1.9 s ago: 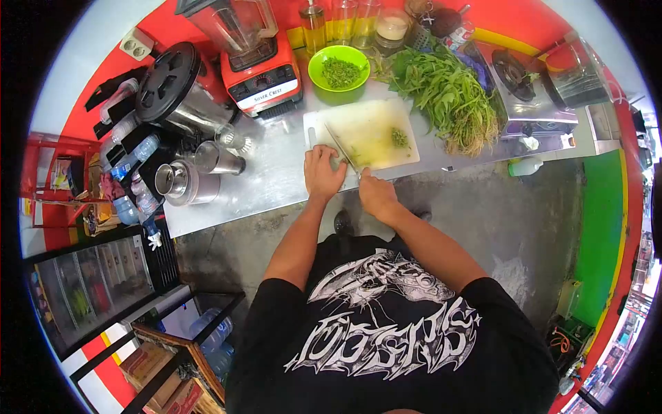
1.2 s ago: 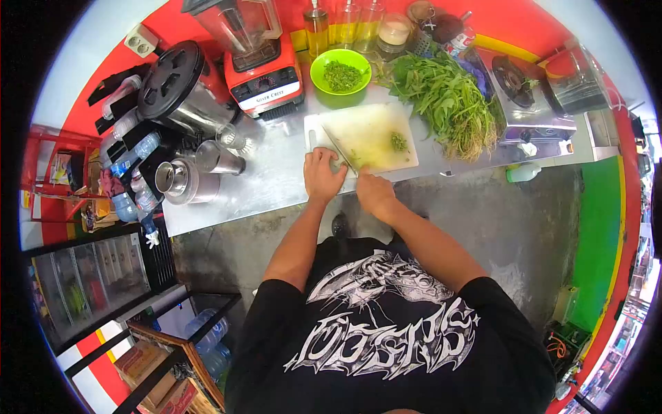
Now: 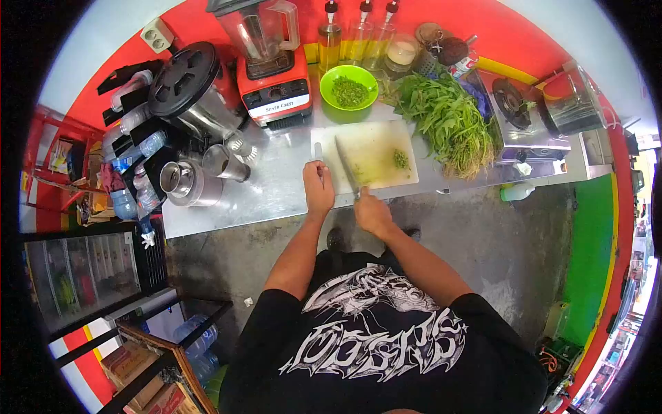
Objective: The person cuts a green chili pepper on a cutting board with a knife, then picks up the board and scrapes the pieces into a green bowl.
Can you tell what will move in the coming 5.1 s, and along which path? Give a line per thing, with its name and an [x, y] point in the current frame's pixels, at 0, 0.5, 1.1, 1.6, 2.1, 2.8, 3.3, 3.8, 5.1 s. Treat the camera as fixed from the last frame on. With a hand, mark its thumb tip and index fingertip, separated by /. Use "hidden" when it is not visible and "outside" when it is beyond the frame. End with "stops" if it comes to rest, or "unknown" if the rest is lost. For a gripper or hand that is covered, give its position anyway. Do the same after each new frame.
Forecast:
kitchen knife: [346, 167] [362, 165] [376, 167] [394, 164] [390, 159] [406, 146] [414, 133] [411, 116] [357, 91]
white plastic cutting board: [365, 156] [365, 156] [365, 156] [365, 156] [365, 156] [364, 163] [374, 167] [369, 155] [357, 124]
chopped green chili pieces: [400, 159] [400, 159] [400, 159] [400, 159] [400, 159] [398, 162] [411, 160] [400, 112] [365, 75]
left hand: [325, 164]/[324, 163] [331, 168]/[328, 165] [335, 168]/[329, 165] [337, 170]/[332, 166] [322, 171]/[319, 167] [320, 173]/[307, 172] [332, 195]/[336, 188] [351, 201]/[348, 193] [364, 168]/[348, 160]
right hand: [356, 202]/[365, 193] [367, 195]/[377, 188] [383, 196]/[391, 191] [396, 191]/[402, 190] [390, 185]/[394, 186] [416, 170]/[418, 170] [429, 151]/[428, 148] [435, 126]/[424, 116] [384, 89]/[376, 83]

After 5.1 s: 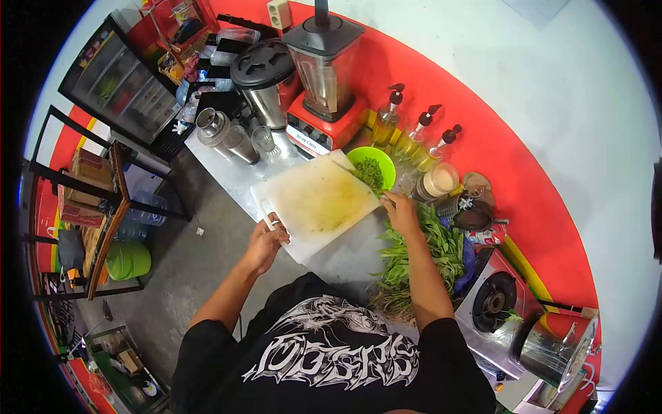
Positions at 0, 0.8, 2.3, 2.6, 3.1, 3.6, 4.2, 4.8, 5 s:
kitchen knife: [363, 181] [378, 177] [376, 195] [382, 208] [380, 173] [374, 177] [395, 206] [386, 201] [383, 211]
white plastic cutting board: [316, 204] [318, 208] [337, 219] [334, 214] [334, 219] [334, 221] [326, 208] [307, 227] [290, 237]
left hand: [286, 234]/[283, 219] [280, 229]/[279, 221] [303, 218]/[307, 223] [298, 211]/[302, 213] [293, 217]/[298, 219] [293, 218]/[299, 219] [289, 205]/[294, 207] [272, 221]/[277, 222] [254, 231]/[261, 229]
right hand: [383, 198]/[385, 189] [390, 197]/[394, 196] [381, 211]/[384, 221] [390, 229]/[397, 237] [387, 206]/[397, 188] [382, 210]/[387, 194] [405, 234]/[410, 220] [397, 224]/[402, 208] [390, 233]/[395, 223]

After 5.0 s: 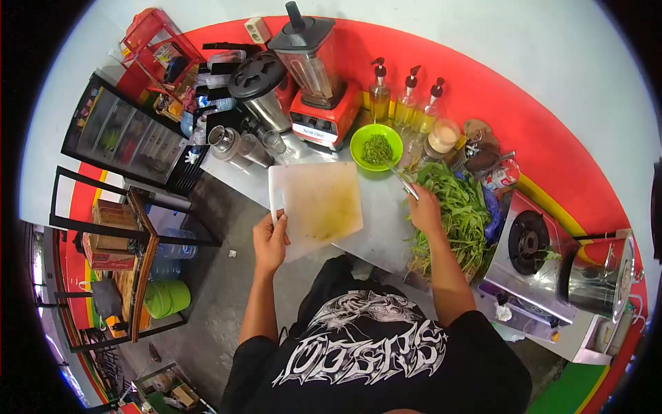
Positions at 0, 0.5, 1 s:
kitchen knife: [397, 174] [392, 180] [380, 203]
left hand: [283, 213]/[289, 211] [277, 208]/[284, 207] [295, 195]/[300, 200]
right hand: [409, 193]/[411, 182] [402, 203]/[406, 194] [383, 231]/[381, 232]

